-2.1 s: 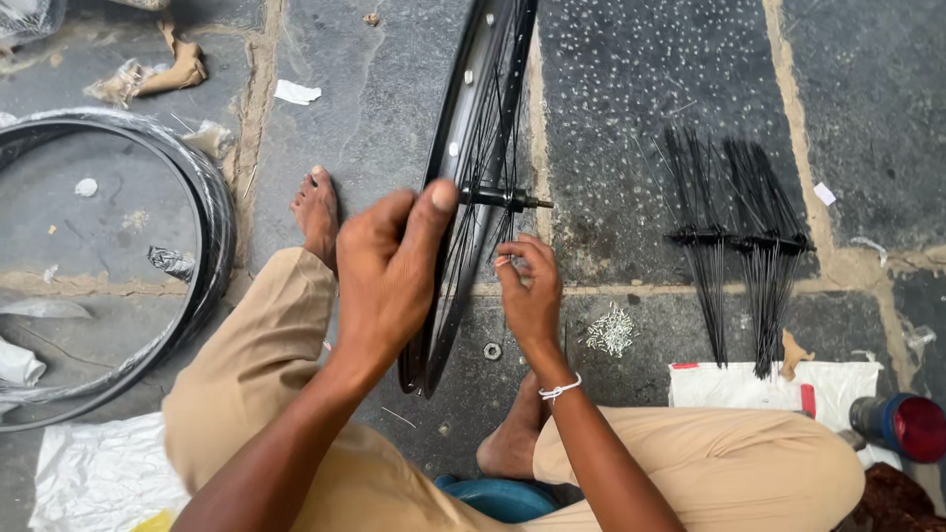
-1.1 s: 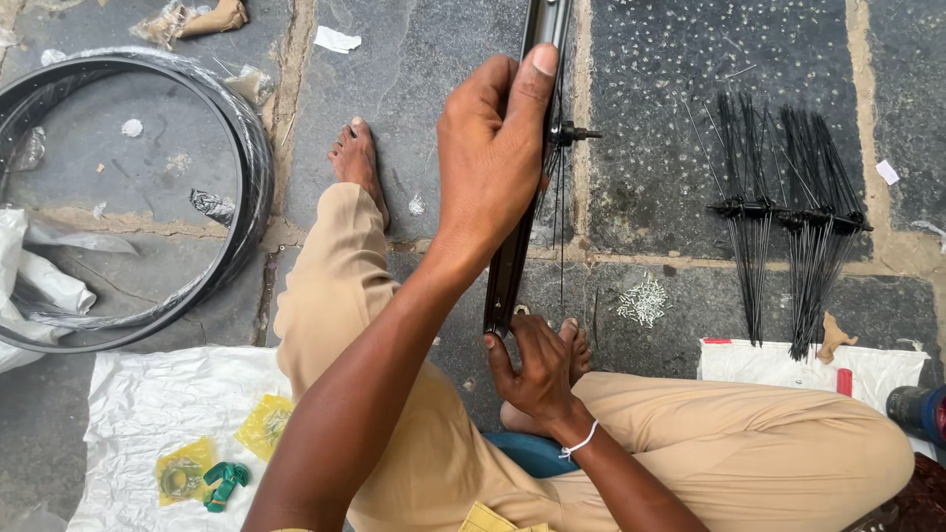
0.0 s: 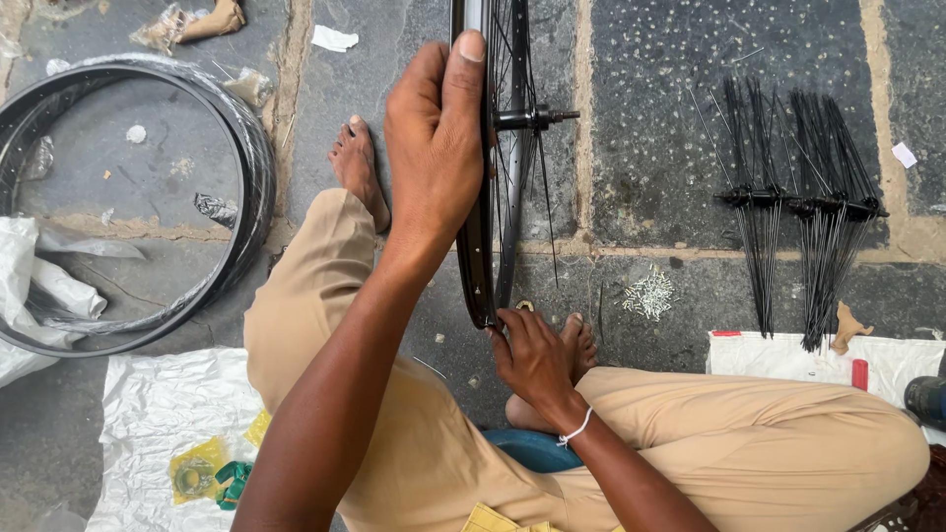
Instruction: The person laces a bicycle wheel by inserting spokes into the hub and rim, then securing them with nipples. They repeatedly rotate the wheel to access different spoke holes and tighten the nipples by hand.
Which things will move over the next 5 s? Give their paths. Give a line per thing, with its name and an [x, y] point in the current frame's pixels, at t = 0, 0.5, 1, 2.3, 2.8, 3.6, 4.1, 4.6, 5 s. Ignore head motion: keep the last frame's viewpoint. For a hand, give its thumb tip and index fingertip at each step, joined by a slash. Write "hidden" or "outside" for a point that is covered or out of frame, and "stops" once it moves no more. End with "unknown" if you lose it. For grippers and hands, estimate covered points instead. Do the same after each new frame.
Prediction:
black spoked bicycle wheel: [503, 121] [516, 122] [519, 137] [512, 142] [524, 106] [530, 124] [542, 119] [533, 124] [522, 133]
left hand: [472, 48]/[472, 109] [500, 68]/[497, 125] [493, 133]/[480, 181] [492, 116]/[481, 168] [499, 99]/[488, 150] [549, 182]/[521, 139] [553, 196]/[540, 138] [550, 183]/[525, 140] [572, 181]/[543, 162]
right hand: [500, 333]/[505, 316] [506, 331]/[513, 315] [500, 317]/[495, 319] [494, 291]/[491, 285] [535, 289]/[530, 291] [537, 171]/[538, 175] [555, 187]/[541, 174] [609, 312]/[609, 300] [605, 297]/[609, 294]

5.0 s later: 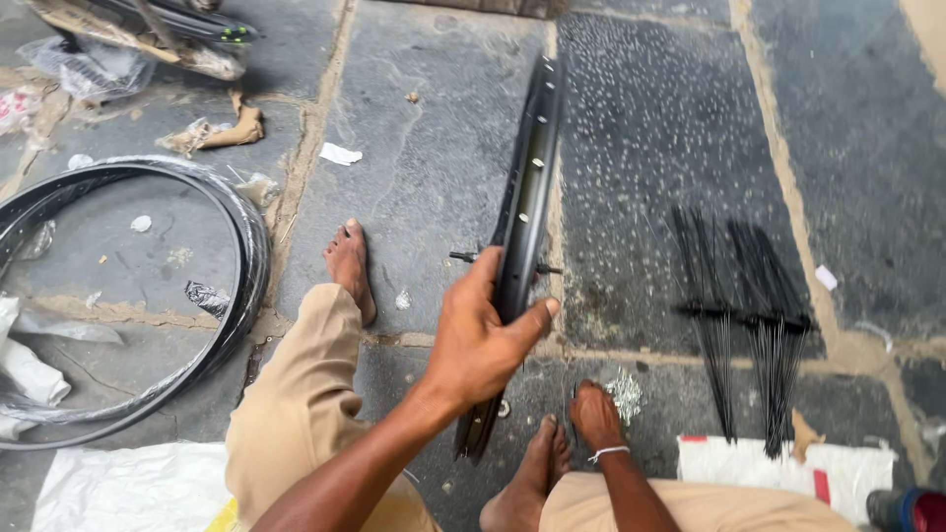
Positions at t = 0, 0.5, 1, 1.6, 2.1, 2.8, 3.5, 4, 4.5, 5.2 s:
black spoked bicycle wheel: [510, 263] [502, 251] [495, 255] [492, 262] [510, 259] [480, 267] [499, 254] [494, 258] stops
round metal spoke wrench: [504, 408] hidden hidden hidden hidden [493, 410] [462, 272] [440, 275] [451, 282] [454, 277]
small silver spoke nipple: hidden [605, 247] [535, 256] hidden hidden hidden hidden hidden hidden hidden
left hand: [553, 304]/[527, 286] [567, 300]/[540, 275] [565, 307]/[545, 276] [556, 304]/[542, 281] [558, 303]/[545, 282] [445, 256]/[448, 242] [412, 242]/[410, 213] [409, 252]/[396, 265] [419, 253]/[409, 268] [422, 250]/[412, 272]
right hand: [578, 393]/[582, 390] [620, 254]/[603, 241] [553, 272]/[530, 233] [538, 285]/[548, 267] [536, 283]/[553, 264] [498, 431]/[493, 416] [444, 297]/[458, 268] [449, 286]/[428, 266] [430, 295]/[432, 259] [442, 297]/[440, 275]

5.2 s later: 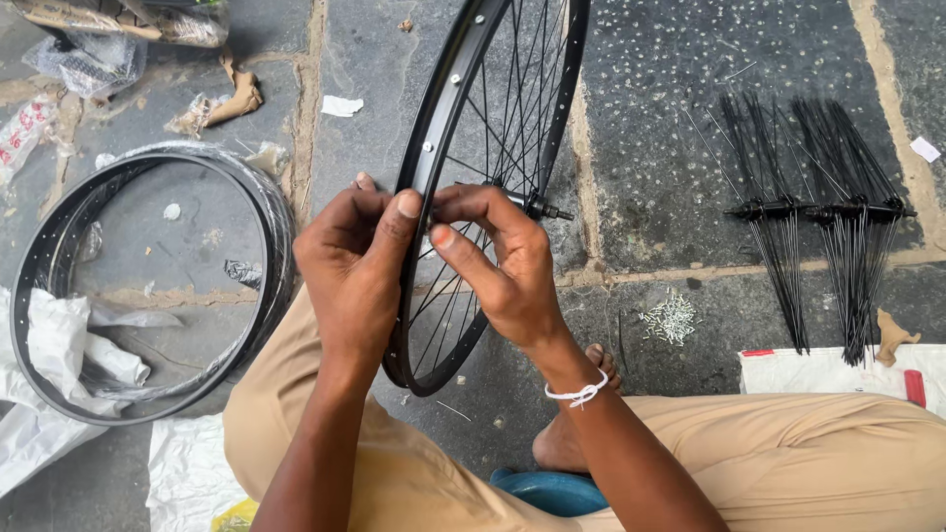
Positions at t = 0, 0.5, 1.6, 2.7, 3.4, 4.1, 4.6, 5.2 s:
black spoked bicycle wheel: [488, 195] [472, 193] [450, 188] [460, 183] [435, 192] [425, 194] [471, 168] [477, 194]
round metal spoke wrench: [432, 222] [436, 206] [532, 366] stops
left hand: [406, 196]/[404, 221] [412, 186]/[406, 208] [440, 241]/[387, 137] [490, 232]/[450, 184] [528, 266]/[502, 212] [441, 222]/[442, 188] [433, 217]/[425, 162] [446, 208]/[432, 160]
right hand: [437, 244]/[434, 220] [430, 227]/[418, 188] [624, 321]/[628, 309] [487, 188]/[482, 188] [483, 214]/[465, 159] [515, 188]/[504, 172] [475, 228]/[449, 198] [574, 270]/[576, 268]

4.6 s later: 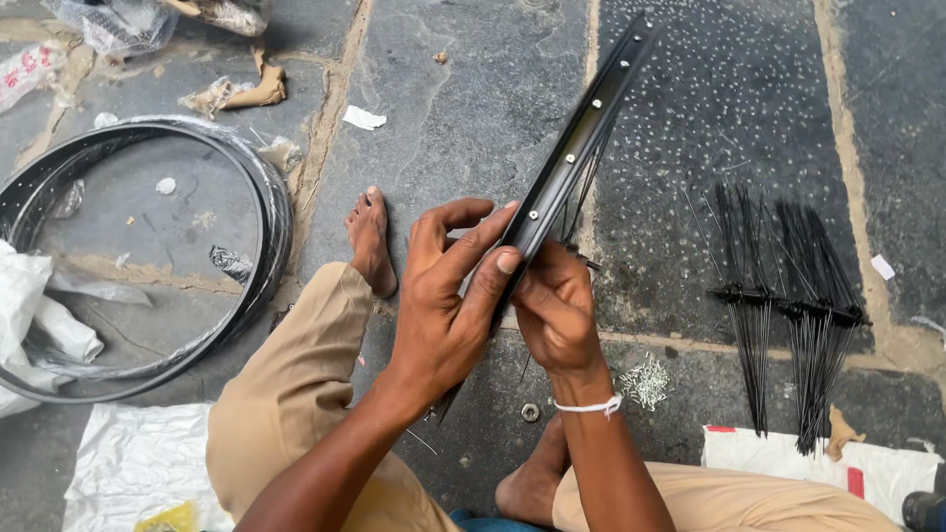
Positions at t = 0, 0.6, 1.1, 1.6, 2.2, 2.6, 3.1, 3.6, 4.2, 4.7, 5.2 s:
black spoked bicycle wheel: [544, 222] [547, 245] [541, 254] [543, 238] [558, 228] [554, 233] [557, 223] [548, 236] stops
round metal spoke wrench: [531, 412] [531, 412] [528, 415] [539, 273] [505, 240] [504, 252] [495, 241] [501, 243] [508, 256] [507, 253] [518, 259]
left hand: [510, 259]/[511, 209] [519, 252]/[512, 207] [491, 233]/[488, 199] [469, 230]/[465, 198] [466, 234]/[462, 200] [461, 226]/[450, 247] [461, 223]/[460, 243] [465, 222]/[467, 238] [481, 232]/[481, 252] [477, 225]/[473, 243] [479, 236]/[476, 250]
right hand: [529, 274]/[509, 243] [578, 327]/[579, 326] [529, 442]/[532, 423] [526, 287]/[536, 272] [480, 267]/[499, 232] [503, 256]/[490, 234] [488, 267]/[486, 246] [472, 255]/[500, 238] [478, 257]/[506, 249] [478, 263]/[507, 250] [483, 265]/[503, 250]

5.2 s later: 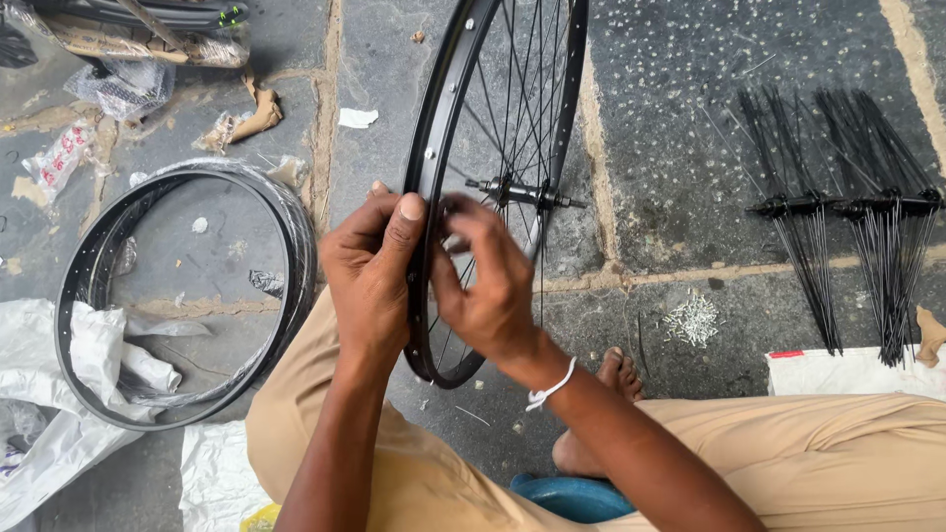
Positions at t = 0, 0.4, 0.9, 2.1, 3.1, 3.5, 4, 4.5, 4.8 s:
black spoked bicycle wheel: [500, 191] [487, 173] [494, 189] [472, 191] [503, 179] [504, 176] [483, 179] [504, 177] [496, 173]
round metal spoke wrench: [442, 226] [505, 289] [555, 338] stops
left hand: [412, 207]/[423, 220] [414, 180]/[421, 247] [440, 156]/[449, 232] [433, 153]/[455, 217] [451, 131]/[474, 199] [456, 130]/[473, 200] [506, 267]/[468, 196] [527, 266]/[484, 203] [520, 260]/[492, 196]
right hand: [429, 237]/[445, 215] [586, 249]/[600, 252] [595, 291]/[591, 298] [489, 394]/[501, 376] [510, 376]/[513, 360] [511, 373]/[511, 357] [519, 247]/[514, 227] [545, 207]/[549, 224] [536, 236]/[544, 233]

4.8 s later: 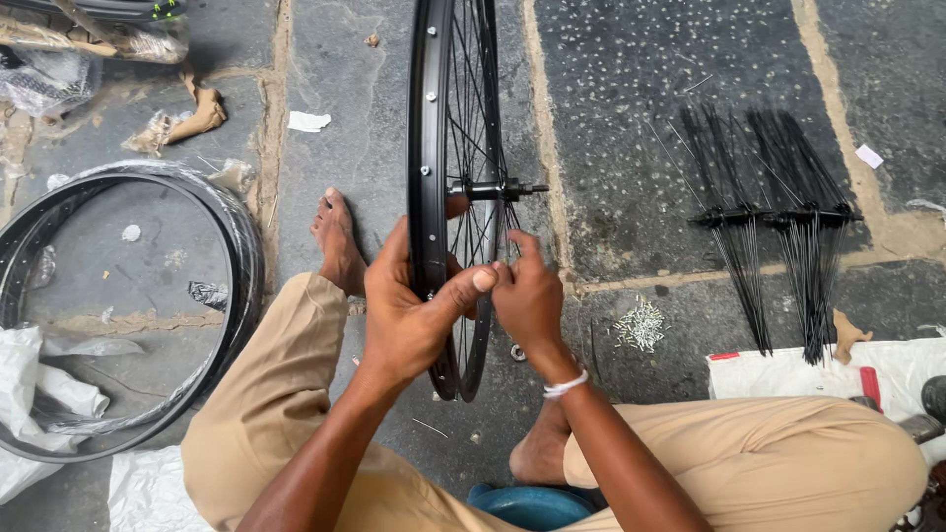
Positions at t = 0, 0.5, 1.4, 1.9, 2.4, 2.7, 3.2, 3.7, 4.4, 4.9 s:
black spoked bicycle wheel: [461, 191] [453, 206] [432, 199] [424, 205] [423, 197] [431, 186] [435, 186] [460, 172] [451, 178] [438, 181]
small silver spoke nipple: hidden hidden [510, 222] [448, 249] hidden hidden hidden hidden hidden hidden
left hand: [492, 274]/[462, 212] [509, 271]/[463, 240] [512, 261]/[483, 237] [509, 263]/[474, 247] [416, 240]/[402, 177] [422, 239]/[412, 177] [421, 237]/[412, 178] [470, 291]/[428, 236] [488, 252]/[458, 228] [503, 251]/[479, 226]
right hand: [497, 253]/[503, 250] [601, 289]/[607, 286] [532, 224]/[518, 182] [453, 253]/[421, 197] [480, 234]/[452, 211] [482, 229]/[453, 205] [468, 241]/[440, 208] [560, 157]/[549, 157] [648, 277]/[651, 275] [632, 171]/[626, 174]

